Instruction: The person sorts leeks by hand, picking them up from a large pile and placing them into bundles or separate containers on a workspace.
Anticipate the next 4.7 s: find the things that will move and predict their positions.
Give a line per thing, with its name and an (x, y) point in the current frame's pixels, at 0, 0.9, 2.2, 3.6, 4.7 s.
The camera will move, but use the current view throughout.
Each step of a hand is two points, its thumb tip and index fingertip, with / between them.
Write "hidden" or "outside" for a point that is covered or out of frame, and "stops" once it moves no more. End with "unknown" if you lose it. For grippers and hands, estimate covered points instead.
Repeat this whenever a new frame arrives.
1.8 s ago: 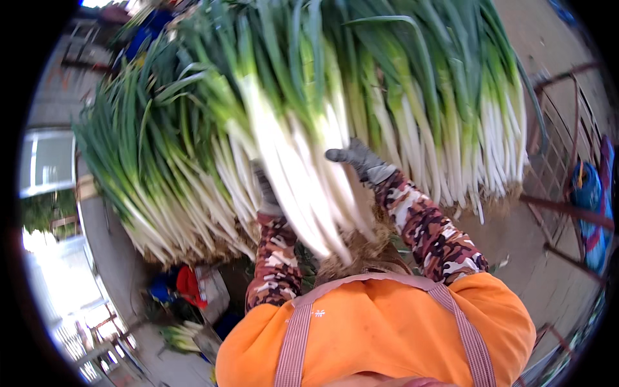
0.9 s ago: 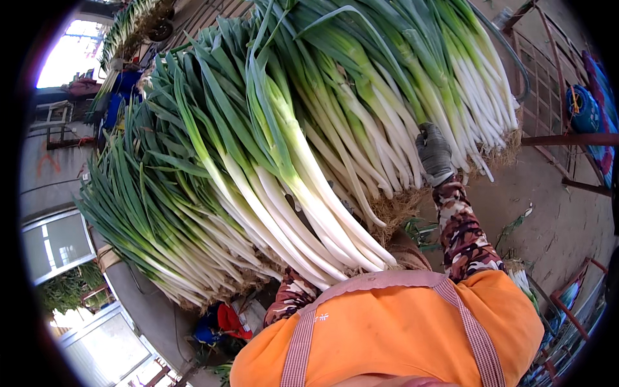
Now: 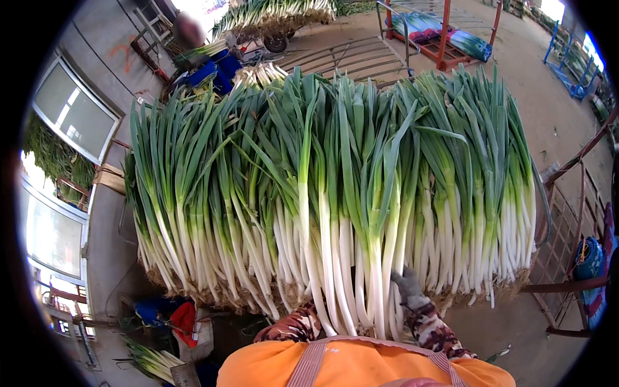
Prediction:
large bunch of leeks: (350, 208) (348, 223) (350, 235) (360, 310) (117, 319)
left hand: (324, 258)/(335, 252) (301, 264)/(314, 255) (323, 286)/(338, 277) (340, 350)/(356, 345) (118, 327)/(120, 322)
right hand: (389, 270)/(388, 263) (388, 264)/(377, 257) (372, 293)/(369, 283) (371, 358)/(366, 347) (124, 324)/(132, 321)

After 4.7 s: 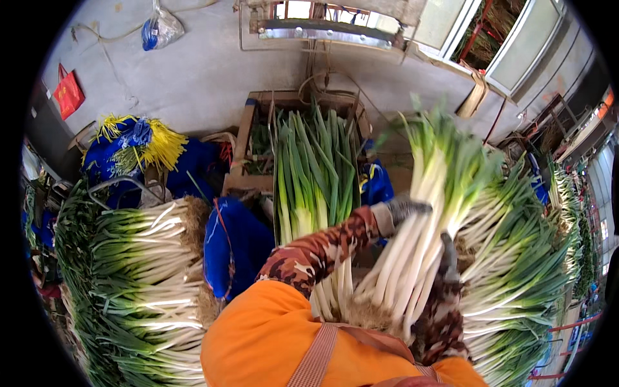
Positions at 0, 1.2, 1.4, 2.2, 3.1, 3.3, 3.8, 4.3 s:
large bunch of leeks: (435, 198) (310, 225) (312, 225) (319, 228) (318, 220) (315, 213) (312, 207) (310, 200)
left hand: (430, 207)/(432, 206) (298, 279)/(290, 272) (298, 286)/(294, 275) (307, 293)/(296, 279) (316, 289)/(294, 280) (312, 270)/(283, 249) unknown
right hand: (442, 232)/(428, 228) (333, 287)/(335, 284) (341, 299)/(338, 292) (349, 306)/(359, 287) (336, 287)/(353, 265) (309, 212)/(315, 190) (305, 144)/(304, 149) (301, 115)/(306, 114)

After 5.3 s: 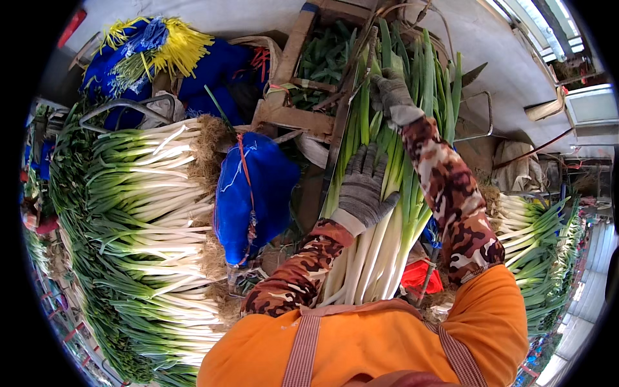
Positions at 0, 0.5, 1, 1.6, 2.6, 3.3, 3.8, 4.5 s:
large bunch of leeks: (387, 174) (383, 185) (375, 178) (380, 177) (384, 185) (361, 197) (368, 196) (362, 188)
torn green leek leaf: (375, 63) (483, 239) hidden hidden hidden hidden hidden hidden
left hand: (392, 192)/(380, 151) (388, 196)/(377, 160) (387, 202)/(373, 170) (361, 191)/(345, 177) (345, 211)/(330, 192) (313, 273)/(304, 257) (329, 284)/(327, 273) (322, 285)/(322, 285)
right hand: (372, 73)/(372, 74) (475, 259)/(471, 259) (374, 197)/(373, 180) (350, 151)/(357, 136) (453, 308)/(449, 307) (364, 288)/(367, 270) (366, 262)/(370, 248) (363, 270)/(374, 256)

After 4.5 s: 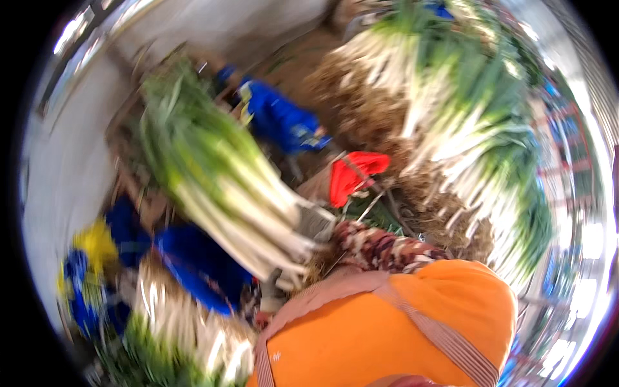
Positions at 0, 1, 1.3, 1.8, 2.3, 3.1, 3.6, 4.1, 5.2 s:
large bunch of leeks: (224, 184) (225, 180) (220, 182) (231, 184) (236, 188) (241, 188) (234, 193) (246, 181) (232, 174)
left hand: (278, 267)/(289, 265) (229, 234)/(234, 224) (239, 231)/(239, 223) (252, 234)/(228, 226) (259, 221)/(236, 204) (243, 186)/(217, 169) (279, 246)/(258, 236) (294, 240)/(276, 236) (278, 222)/(248, 210)
right hand: (292, 227)/(290, 208) (249, 231)/(241, 193) (246, 217)/(240, 189) (283, 226)/(293, 217) (298, 232)/(312, 229) (273, 202)/(271, 168) (289, 220)/(279, 181) (294, 234)/(290, 222) (217, 193)/(208, 158)

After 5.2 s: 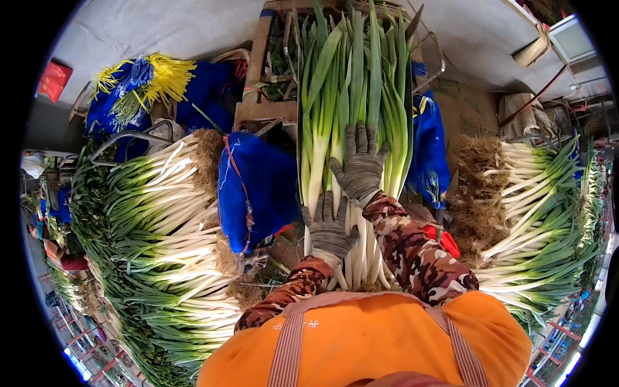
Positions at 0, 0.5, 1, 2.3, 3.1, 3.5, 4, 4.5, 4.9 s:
large bunch of leeks: (355, 155) (337, 161) (346, 152) (357, 125) (357, 125) (357, 125) (357, 125) hidden hidden
pair of thick leeks: hidden hidden hidden hidden (167, 286) (167, 298) (178, 351) (216, 384) outside
left hand: (356, 228)/(342, 196) (327, 234)/(309, 210) (307, 320)/(298, 316) (244, 333)/(243, 330) (182, 279)/(184, 274) (184, 295)/(186, 293) (188, 346)/(189, 344) (229, 375)/(230, 375) outside
right hand: (332, 160)/(352, 126) (345, 167)/(372, 127) (357, 175)/(366, 149) (204, 257)/(199, 249) (190, 258)/(187, 251) (183, 245)/(178, 235) (171, 251)/(171, 244) (202, 236)/(193, 223) (222, 294)/(217, 291)

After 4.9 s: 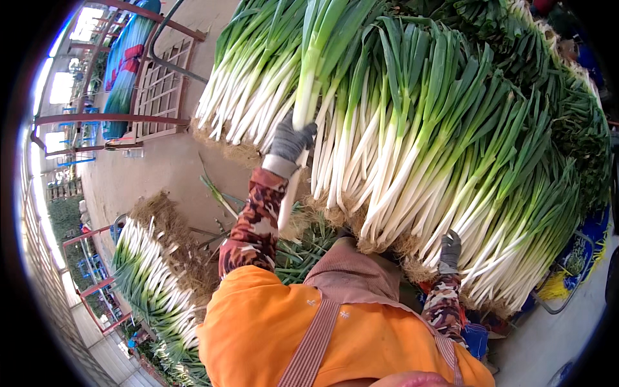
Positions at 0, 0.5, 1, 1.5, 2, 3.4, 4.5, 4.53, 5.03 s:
pair of thick leeks: (307, 92) (325, 95) (319, 93) stops
small handful of leeks: hidden hidden (440, 166) (448, 163) (460, 176) (452, 154) (419, 150) (421, 145) (427, 152)
single long leek: hidden hidden (412, 141) (411, 159) (356, 123) (396, 128) hidden hidden hidden
left hand: (318, 124)/(309, 111) (333, 133)/(326, 121) (393, 187)/(385, 164) (402, 193)/(398, 186) (341, 174)/(332, 165) (400, 164)/(390, 154) (377, 143)/(385, 134) (374, 138)/(382, 129) (375, 128)/(381, 126)
right hand: (445, 237)/(451, 230) (419, 245)/(424, 242) (429, 174)/(445, 172) (425, 174)/(429, 172) (447, 187)/(450, 176) (446, 187)/(437, 190) (401, 193)/(403, 190) (405, 195)/(406, 191) (410, 213)/(401, 210)

